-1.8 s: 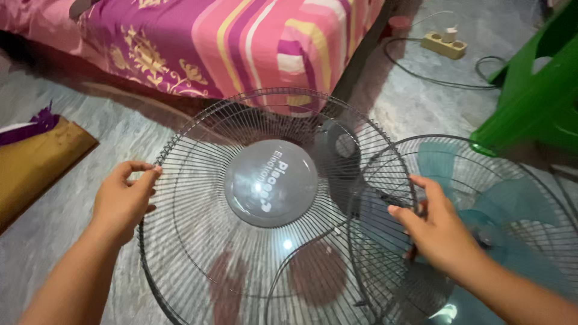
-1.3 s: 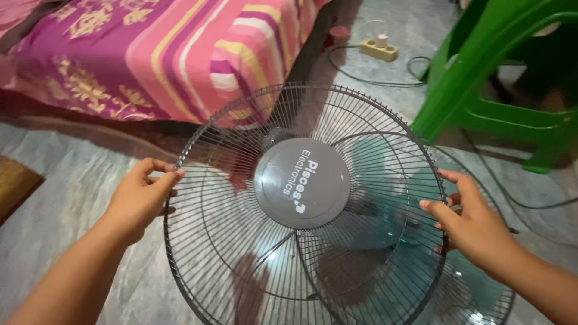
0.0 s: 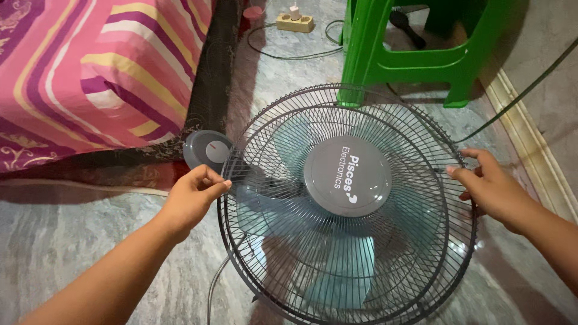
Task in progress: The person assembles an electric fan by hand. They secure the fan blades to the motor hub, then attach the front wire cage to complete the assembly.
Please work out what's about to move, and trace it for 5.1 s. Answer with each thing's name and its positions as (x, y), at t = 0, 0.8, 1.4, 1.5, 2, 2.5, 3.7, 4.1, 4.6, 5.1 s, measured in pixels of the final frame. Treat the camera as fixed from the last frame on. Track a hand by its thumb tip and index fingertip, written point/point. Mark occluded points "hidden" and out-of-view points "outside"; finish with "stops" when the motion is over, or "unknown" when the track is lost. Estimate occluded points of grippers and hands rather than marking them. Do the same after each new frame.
front wire fan cage with grey Pisces badge: (348, 179) (354, 180) (352, 180) (352, 180) (356, 182) (357, 183) (366, 192) stops
grey electric fan with teal blades: (325, 204) (325, 204) (325, 204) (325, 204) (325, 204) (325, 204) (340, 202) stops
left hand: (229, 184)/(222, 186) (238, 187)/(232, 190) (238, 188)/(232, 190) (239, 187)/(232, 190) (242, 189)/(236, 191) (243, 190)/(236, 192) (269, 180)/(244, 157) (267, 183)/(261, 169) stops
right hand: (449, 171)/(465, 153) (444, 168)/(457, 158) (440, 168)/(456, 160) (440, 168)/(456, 161) (442, 170)/(454, 163) (443, 171)/(459, 162) (448, 180)/(464, 172) (452, 184)/(465, 174) (456, 186)/(475, 175) (453, 187)/(466, 176)

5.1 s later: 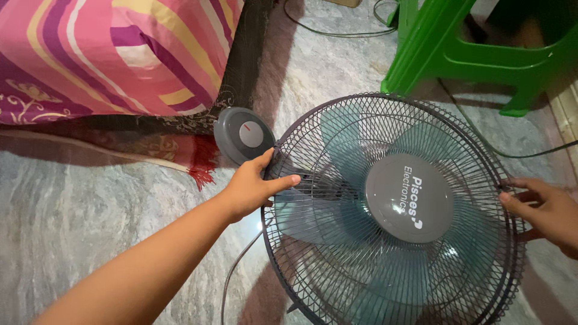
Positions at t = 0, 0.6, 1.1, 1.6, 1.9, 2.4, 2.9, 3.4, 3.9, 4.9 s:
front wire fan cage with grey Pisces badge: (408, 200) (408, 204) (407, 206) (410, 206) (415, 203) (423, 197) (424, 199) (427, 195) (416, 189) (413, 190)
left hand: (300, 180)/(290, 157) (295, 185)/(289, 160) (297, 186)/(280, 144) (296, 190)/(291, 150) (296, 189)/(293, 152) (302, 184)/(294, 150) (308, 188)/(297, 149) (305, 186)/(287, 148) (297, 182)/(293, 148) (297, 181)/(289, 142)
right hand: (498, 196)/(511, 184) (503, 203)/(515, 189) (498, 201)/(517, 189) (504, 197)/(517, 180) (507, 192)/(517, 176) (505, 181)/(509, 190) (510, 182)/(517, 170) (506, 176)/(520, 163) (502, 169)/(514, 168) (497, 172)/(512, 168)

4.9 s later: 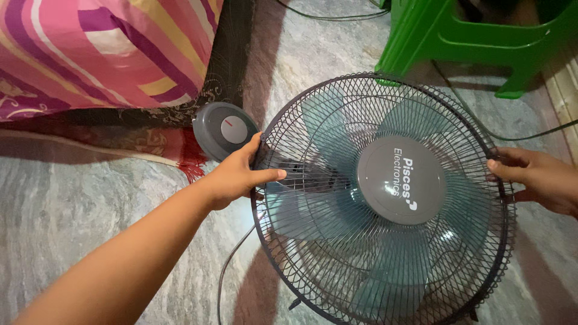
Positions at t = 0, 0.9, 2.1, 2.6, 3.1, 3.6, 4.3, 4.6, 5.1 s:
front wire fan cage with grey Pisces badge: (400, 181) (386, 204) (363, 233) stops
grey electric fan with teal blades: (359, 191) (351, 199) (342, 201) stops
left hand: (282, 176)/(273, 136) (269, 209)/(260, 169) (259, 254)/(241, 191) (263, 215)/(241, 166) (293, 176)/(275, 127) (312, 170)/(292, 116) (313, 171)/(295, 118) (313, 171)/(298, 121) (318, 166)/(301, 117)
right hand: (483, 161)/(498, 156) (477, 171)/(490, 153) (455, 193)/(469, 148) (453, 194)/(469, 149) (453, 196)/(467, 152) (452, 200)/(470, 155) (453, 203)/(471, 152) stops

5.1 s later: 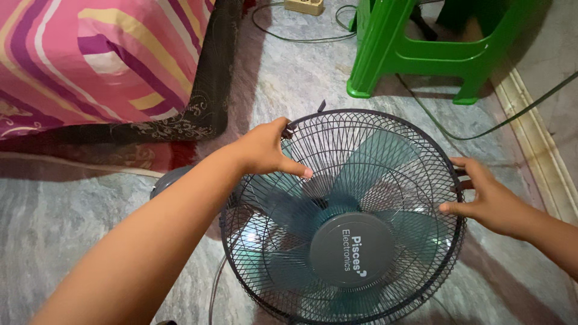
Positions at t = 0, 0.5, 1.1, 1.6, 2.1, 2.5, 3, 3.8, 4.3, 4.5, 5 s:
front wire fan cage with grey Pisces badge: (350, 244) (348, 244) (348, 243) (352, 235) (349, 231) stops
grey electric fan with teal blades: (331, 214) (330, 216) (328, 213) (330, 207) (328, 204) stops
right hand: (435, 207)/(447, 159) (432, 209)/(447, 161) (347, 164)/(353, 91) (344, 170)/(319, 91) (339, 170)/(319, 100) (328, 159)/(322, 102) (327, 157)/(322, 103) (328, 156)/(324, 103) (333, 165)/(323, 104) stops

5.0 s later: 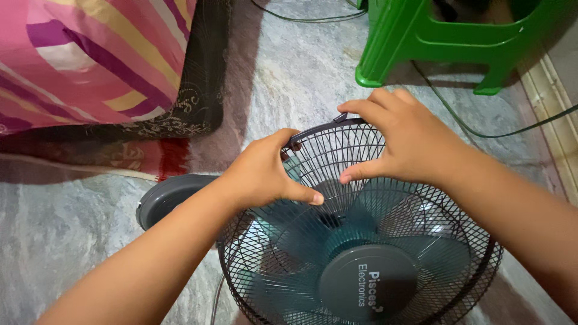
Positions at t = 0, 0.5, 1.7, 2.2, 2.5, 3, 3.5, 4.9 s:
right hand: (346, 188)/(343, 112) (345, 182)/(345, 112) (342, 177)/(347, 112) (343, 176)/(350, 112) (343, 175)/(351, 115) (344, 169)/(354, 117) (343, 170)/(353, 117) (337, 178)/(347, 118)

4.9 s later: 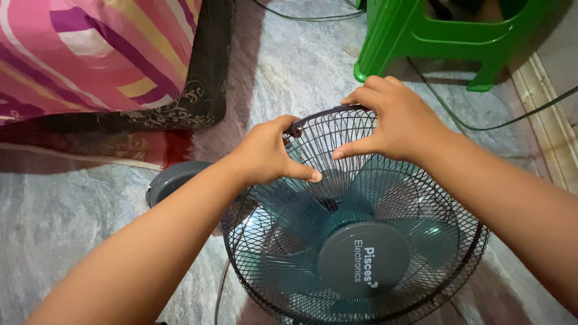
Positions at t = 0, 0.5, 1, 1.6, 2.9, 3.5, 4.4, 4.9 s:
front wire fan cage with grey Pisces badge: (362, 250) (364, 251) (369, 253) (373, 249) (363, 252) (360, 252) (349, 251) (343, 246)
grey electric fan with teal blades: (340, 218) (342, 218) (349, 220) (353, 217) (345, 217) (342, 216) (332, 214) (328, 208)
left hand: (316, 182)/(305, 128) (318, 180)/(301, 131) (321, 180)/(306, 124) (333, 170)/(311, 104) (440, 200)/(436, 152) (431, 214)/(446, 151) (425, 216)/(445, 156) (422, 216)/(443, 160)
right hand: (339, 162)/(348, 106) (357, 163)/(367, 99) (420, 168)/(432, 112) (463, 188)/(467, 151) (427, 220)/(462, 155) (434, 225)/(459, 161) (422, 234)/(457, 169) (420, 232)/(458, 171)

